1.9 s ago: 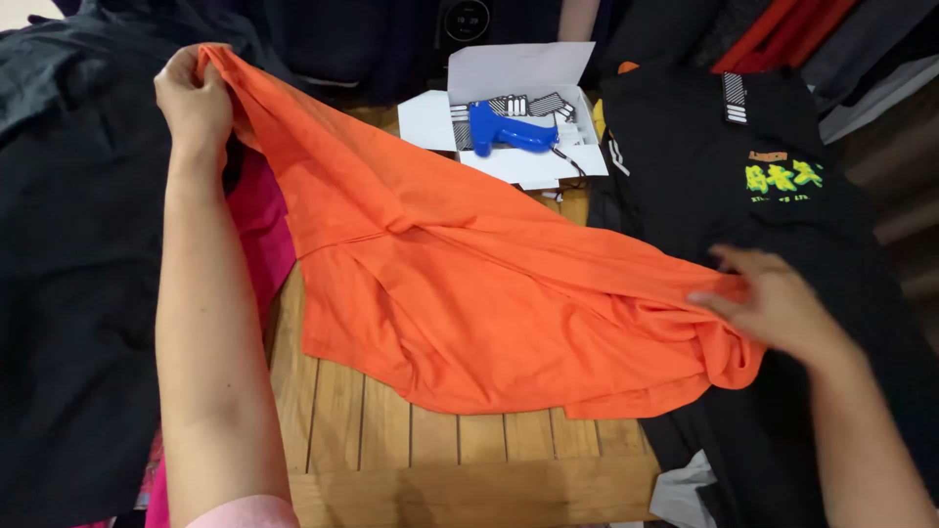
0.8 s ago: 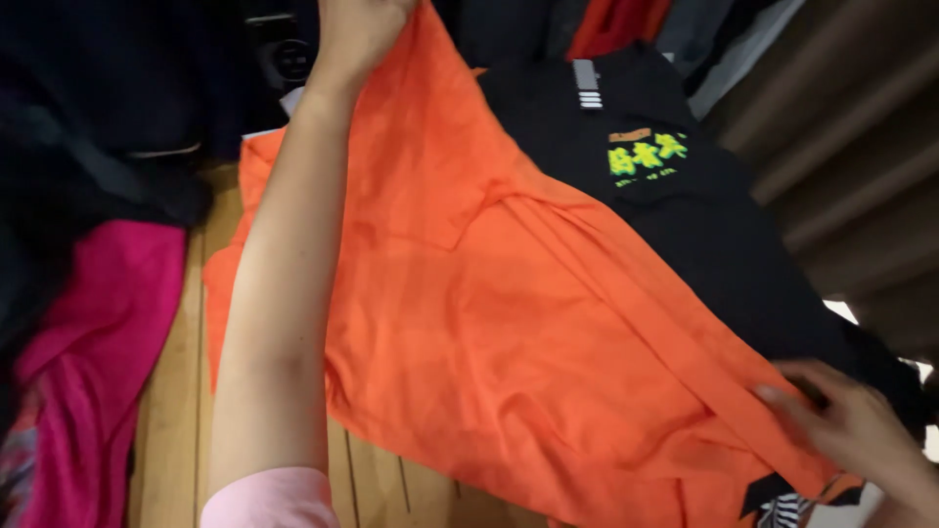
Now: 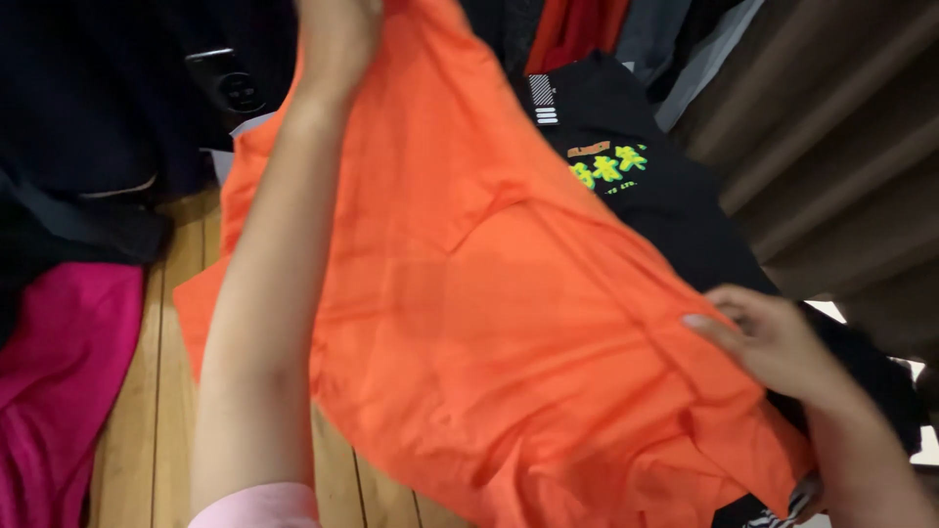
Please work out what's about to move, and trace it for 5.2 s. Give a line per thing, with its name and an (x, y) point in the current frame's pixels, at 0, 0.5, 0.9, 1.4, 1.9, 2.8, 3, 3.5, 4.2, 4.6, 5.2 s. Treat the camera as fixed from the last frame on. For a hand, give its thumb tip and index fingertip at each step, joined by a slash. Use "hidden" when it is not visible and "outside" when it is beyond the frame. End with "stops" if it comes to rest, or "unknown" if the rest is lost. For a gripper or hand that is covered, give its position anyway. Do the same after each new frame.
orange T-shirt: (506, 315) (617, 273) (613, 298) (605, 290) (615, 293) (618, 277) (633, 269) (659, 270) (649, 291) (644, 322) (627, 334)
right hand: (690, 319)/(694, 322) (823, 301)/(831, 302) (753, 302)/(757, 308) (755, 303)/(770, 318) (861, 374)/(875, 378) (476, 278)/(465, 262) (542, 248)/(544, 243) (574, 237)/(569, 229) (586, 304)/(584, 294) (600, 426)/(622, 379) outside

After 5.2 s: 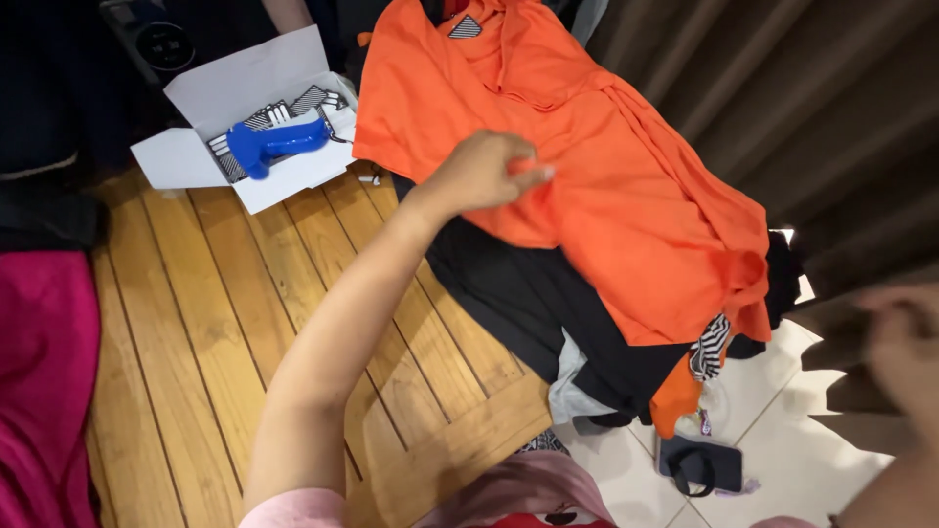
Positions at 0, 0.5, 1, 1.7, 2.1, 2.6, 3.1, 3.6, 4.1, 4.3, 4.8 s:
orange T-shirt: (594, 183) (571, 173) (527, 137) (578, 192) (592, 205) (581, 191) (570, 163) (587, 139) (605, 139) (600, 138) (605, 147)
left hand: (547, 170)/(521, 176) (514, 129)/(500, 136) (647, 149)/(668, 122) (712, 332)/(651, 290) (557, 274)/(556, 248) (550, 228)/(546, 187) (445, 155)/(442, 139) (398, 37)/(392, 38) (425, 15)/outside (401, 22)/(402, 1) (454, 67)/(445, 55)
right hand: (848, 310)/(821, 300) (676, 252)/(676, 236) (654, 247)/(687, 241) (769, 346)/(775, 305) (730, 332)/(742, 326) (601, 168)/(613, 146) (441, 74)/(454, 66) (458, 52)/(477, 47) (489, 53)/(507, 59) (469, 54)/(483, 24) (495, 59)/(523, 31)

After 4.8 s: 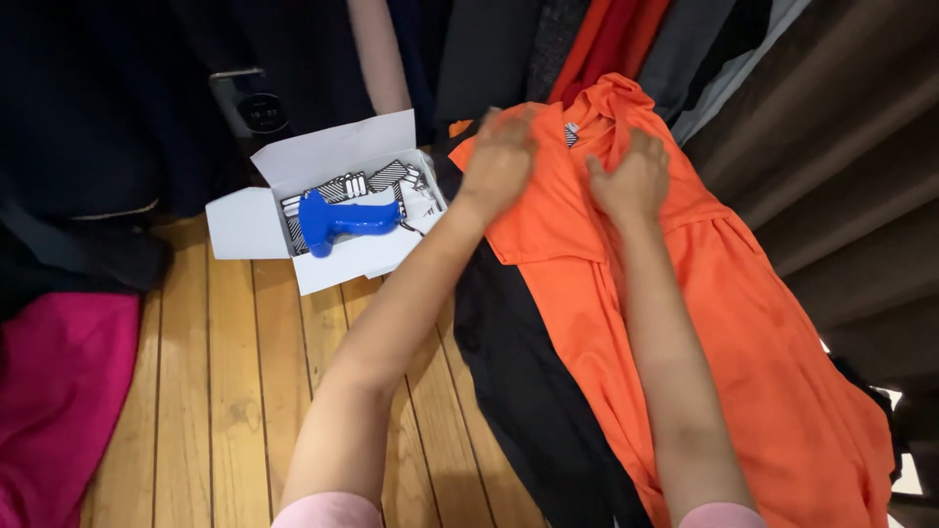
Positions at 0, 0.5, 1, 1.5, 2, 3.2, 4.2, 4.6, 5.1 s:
orange T-shirt: (697, 308) (709, 314) (701, 310) (707, 317) (609, 289) (611, 276) stops
charcoal long-sleeved shirt: (44, 264) (44, 264) (44, 264) (44, 264) (44, 264) outside (297, 448) (324, 447) (311, 468)
left hand: (539, 164)/(532, 149) (574, 188)/(565, 161) (566, 198)/(555, 162) (559, 182)/(559, 171) (520, 212)/(528, 205) outside outside/(415, 526) (156, 394)/(157, 385) (236, 434)/(211, 392)
right hand: (585, 162)/(622, 138) (588, 157)/(588, 143) (618, 140)/(609, 110) (574, 196)/(584, 175) (549, 199)/(558, 186) outside (442, 353)/(486, 339) (441, 348)/(437, 331) (428, 369)/(426, 358)

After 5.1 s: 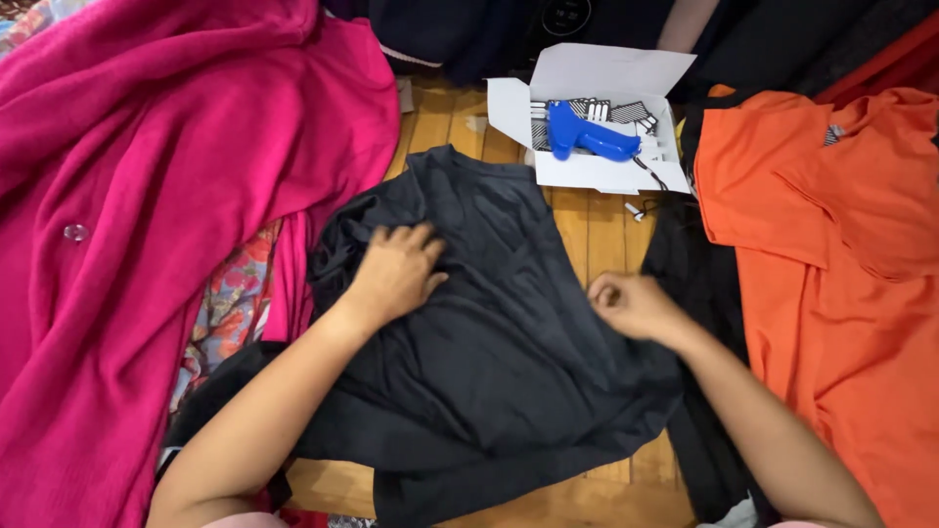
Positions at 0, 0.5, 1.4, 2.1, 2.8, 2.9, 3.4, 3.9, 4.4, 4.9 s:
charcoal long-sleeved shirt: (484, 337) (485, 347) (500, 365) (503, 355) (503, 338) stops
blue tagging gun: (587, 135) (587, 135) (587, 135) (587, 135) (587, 135) (587, 135) (568, 124) (658, 111) (643, 232) (631, 246)
left hand: (439, 283)/(432, 241) (450, 301)/(442, 238) (441, 314)/(401, 298) (500, 257)/(495, 214) (481, 228)/(477, 193) (480, 227)/(477, 194) (481, 224)/(481, 194) (481, 221)/(481, 191) (485, 197)/(489, 186) (566, 105)/(573, 101)
right hand: (590, 306)/(592, 295) (600, 287)/(598, 279) (617, 300)/(626, 295) (533, 290)/(538, 238) (557, 257)/(557, 228) (579, 206)/(577, 194) (578, 142)/(572, 111) (655, 139)/(660, 95) (607, 248)/(615, 237) (591, 250)/(594, 247)

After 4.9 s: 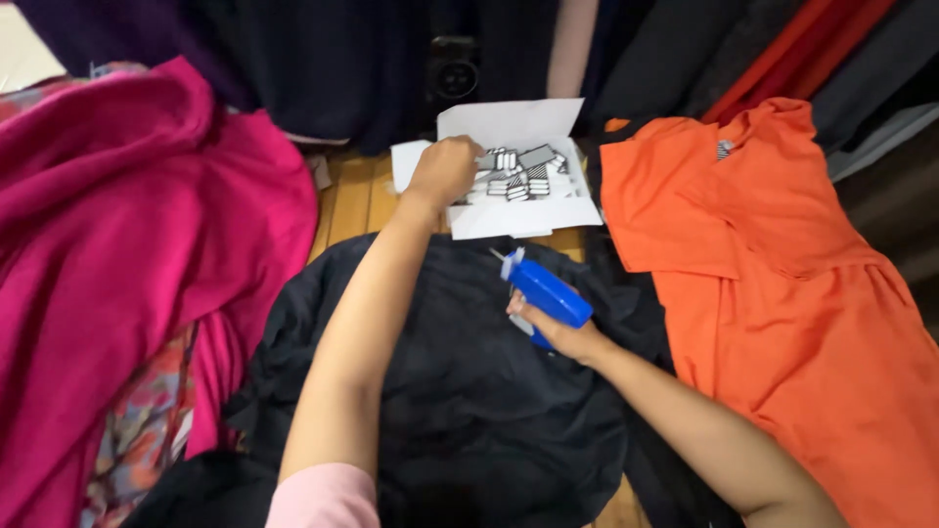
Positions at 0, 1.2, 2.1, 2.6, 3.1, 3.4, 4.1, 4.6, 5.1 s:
charcoal long-sleeved shirt: (469, 389) (469, 389) (469, 389) (469, 389) (458, 400) (458, 397) (438, 414) (438, 420) (437, 423)
blue tagging gun: (549, 293) (543, 302) (530, 341) (529, 353) (524, 362) (526, 362) (507, 371) (460, 364) (462, 363)
black-and-white striped tag: hidden (422, 215) (470, 320) (476, 320) (470, 323) (473, 324) (464, 323) (448, 299) (454, 298)
left hand: (473, 163)/(479, 158) (409, 220)/(415, 207) (468, 330)/(462, 303) (415, 271)/(418, 255) (383, 245)/(380, 237) (389, 233)/(389, 231) (399, 260)/(408, 267) (400, 268)/(415, 259) (400, 282)/(421, 269)
right hand: (511, 304)/(514, 299) (506, 312)/(511, 311) (497, 356)/(502, 301) (490, 380)/(480, 304) (487, 385)/(474, 316) (490, 385)/(475, 316) (478, 381)/(466, 310) (438, 353)/(440, 292) (444, 351)/(446, 293)

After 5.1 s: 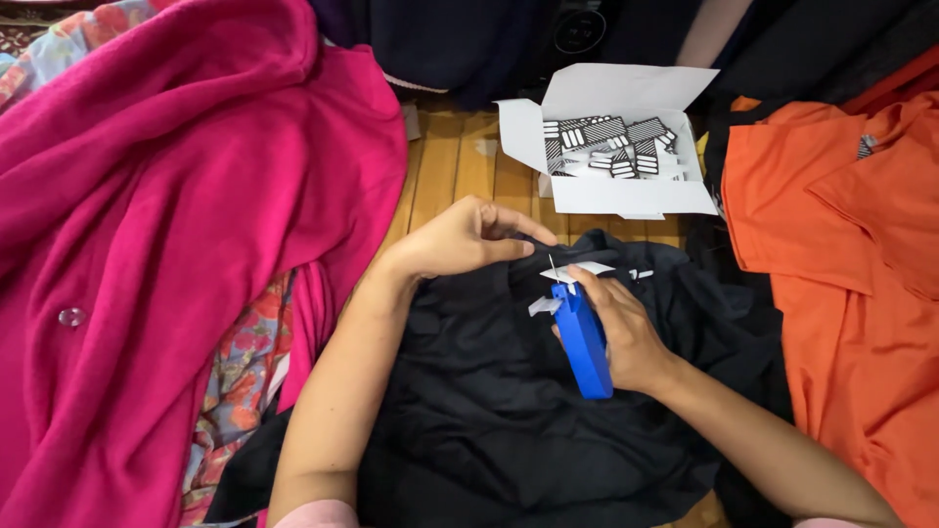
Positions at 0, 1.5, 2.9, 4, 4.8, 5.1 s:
blue tagging gun: (581, 340) (581, 341) (592, 331) (554, 360) (556, 357) (574, 344)
black-and-white striped tag: (578, 271) (574, 272) (582, 267) (552, 296) (554, 293) (577, 274)
left hand: (530, 248)/(554, 238) (542, 262)/(563, 224) (556, 263)/(583, 218) (494, 234)/(480, 219) (512, 264)/(510, 255) (530, 251)/(544, 252)
right hand: (557, 325)/(573, 266) (555, 329)/(569, 266) (563, 324)/(576, 257) (551, 368)/(537, 298) (561, 354)/(538, 295) (572, 335)/(567, 272)

